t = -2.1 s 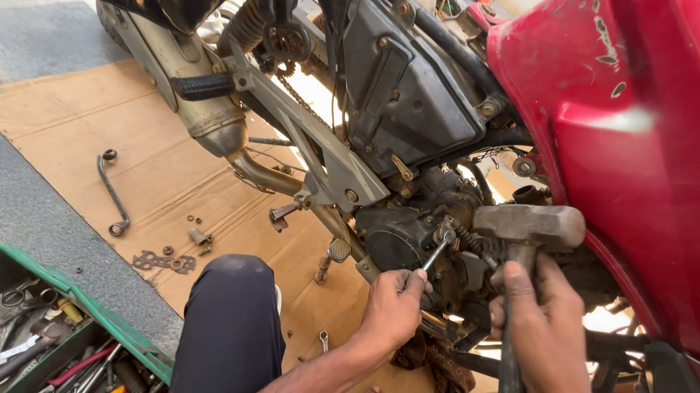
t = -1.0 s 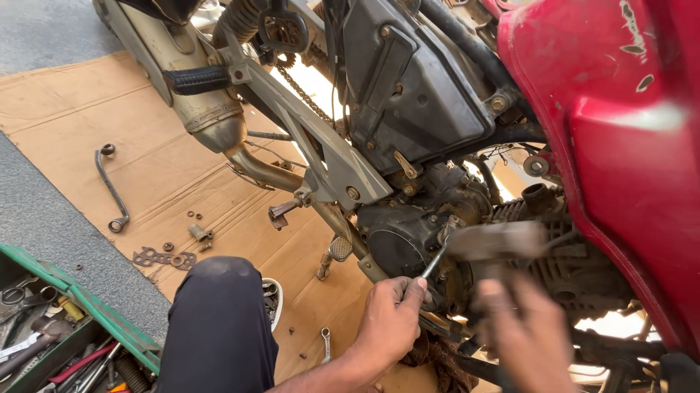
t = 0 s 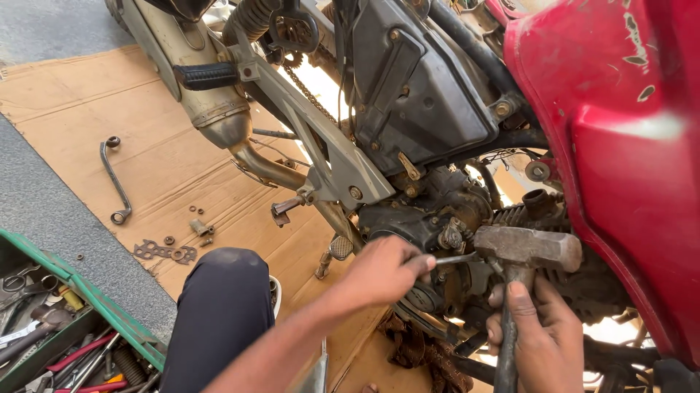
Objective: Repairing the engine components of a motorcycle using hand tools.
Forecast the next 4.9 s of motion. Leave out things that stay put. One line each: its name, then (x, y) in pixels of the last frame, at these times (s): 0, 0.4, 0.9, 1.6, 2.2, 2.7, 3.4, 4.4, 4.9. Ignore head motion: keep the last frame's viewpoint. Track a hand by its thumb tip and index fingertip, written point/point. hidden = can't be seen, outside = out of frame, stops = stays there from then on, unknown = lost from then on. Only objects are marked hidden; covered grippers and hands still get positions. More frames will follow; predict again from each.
small sledge hammer with dark handle: (518, 275) (499, 270) (501, 265) (501, 268) (517, 286) (520, 281) (504, 273) (502, 270) (510, 265)
steel open-ended spanner: (443, 261) (441, 239) (443, 239) (440, 240) (441, 243) (427, 219) (414, 226) (418, 239) (426, 245)
left hand: (430, 254)/(420, 270) (431, 244)/(416, 239) (420, 249)/(418, 241) (416, 247)/(414, 243) (414, 244)/(417, 242) (403, 220)/(409, 215) (384, 224)/(395, 223) (387, 249)/(390, 248) (392, 267)/(394, 265)
right hand: (514, 281)/(501, 277) (490, 279)/(482, 278) (491, 275)/(484, 274) (496, 278)/(490, 283) (511, 294)/(502, 284) (515, 288)/(504, 283) (498, 281)/(487, 278) (494, 278)/(485, 273) (507, 274)/(494, 272)

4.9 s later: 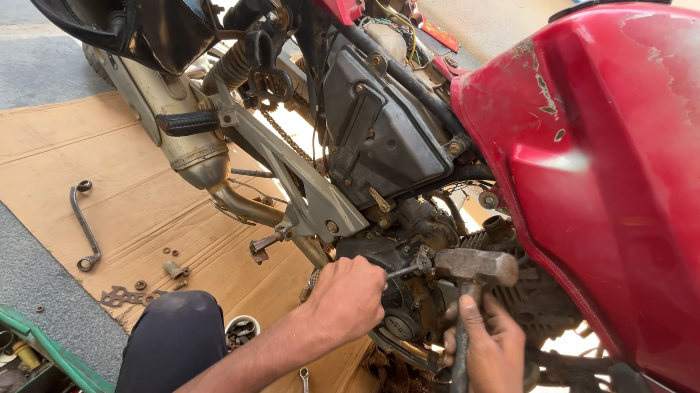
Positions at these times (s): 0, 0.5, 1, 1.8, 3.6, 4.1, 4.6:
small sledge hammer with dark handle: (470, 288) (464, 289) (455, 285) (467, 274) hidden hidden hidden
steel open-ended spanner: (395, 274) (395, 278) (392, 277) (391, 276) (397, 254) (382, 252) (351, 233)
left hand: (365, 296)/(367, 295) (371, 295)/(367, 300) (374, 294)/(368, 297) (374, 290)/(365, 288) (381, 255)/(379, 247) (371, 254)/(364, 250) (337, 241)/(329, 236)
right hand: (467, 297)/(458, 296) (455, 292)/(450, 300) (447, 290)/(444, 298) (458, 277)/(456, 285) unknown

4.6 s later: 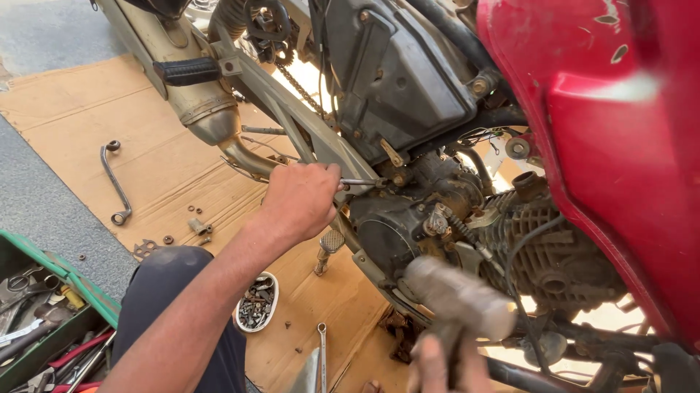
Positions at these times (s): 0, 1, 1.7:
small sledge hammer with dark handle: hidden (463, 274) (509, 258)
steel open-ended spanner: (349, 181) (336, 172) (332, 170)
left hand: (333, 190)/(324, 184) (314, 190)/(311, 180) (315, 184)/(312, 178)

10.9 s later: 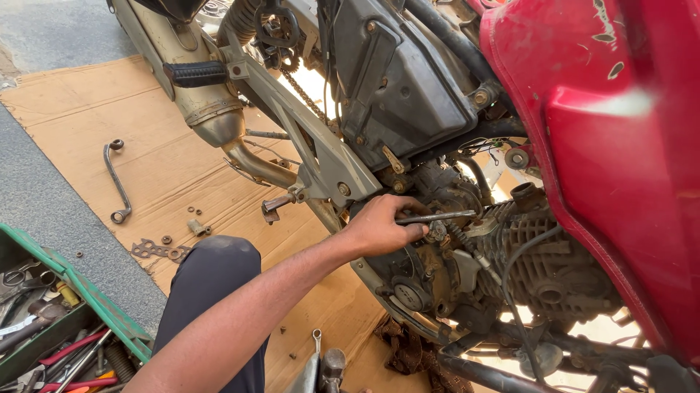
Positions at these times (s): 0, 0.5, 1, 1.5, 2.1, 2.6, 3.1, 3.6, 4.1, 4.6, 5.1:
small sledge hammer with dark handle: hidden hidden (340, 357) (349, 330) (337, 335) (327, 339) stops
steel open-ended spanner: (429, 217) (425, 203) (428, 200) (445, 210) (456, 295) (449, 271) (473, 276) (478, 269) (450, 280) (458, 277) hidden
left hand: (425, 231)/(424, 216) (428, 224)/(424, 214) (444, 228)/(423, 220) (443, 233)/(443, 209) (452, 247)/(469, 239) (464, 234)/(482, 231) (464, 242)/(463, 241) (462, 240)/(474, 239) (442, 238)/(444, 225) (448, 293)/(438, 281) (482, 270)/(493, 265)

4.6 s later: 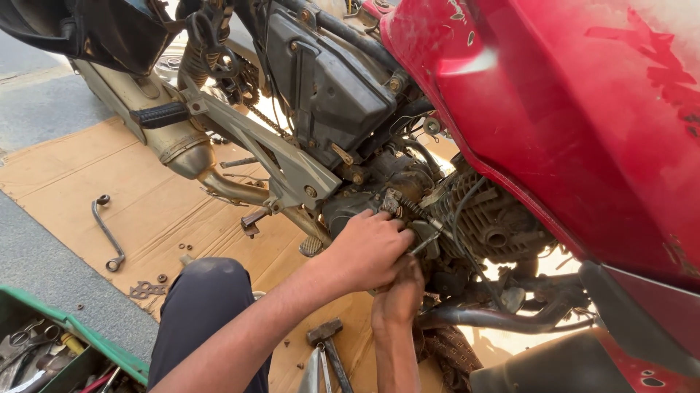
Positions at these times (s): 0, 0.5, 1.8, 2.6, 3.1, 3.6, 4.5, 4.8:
steel open-ended spanner: (417, 249) hidden (430, 252) (382, 238) (386, 240) (406, 252) (410, 239) (417, 241)
left hand: (402, 261)/(393, 252) (436, 238)/(445, 233) (422, 246)/(431, 218) (379, 210)/(379, 206) (381, 215)/(376, 211) (386, 217)/(385, 192) (400, 204)/(390, 208) (394, 207)/(393, 205)
right hand: (413, 253)/(399, 246) (414, 257)/(407, 254) (421, 256)/(410, 251) (386, 250)/(366, 250) (383, 249)/(366, 254) (392, 252)/(395, 244) (390, 222)/(402, 216) (392, 224)/(397, 219)

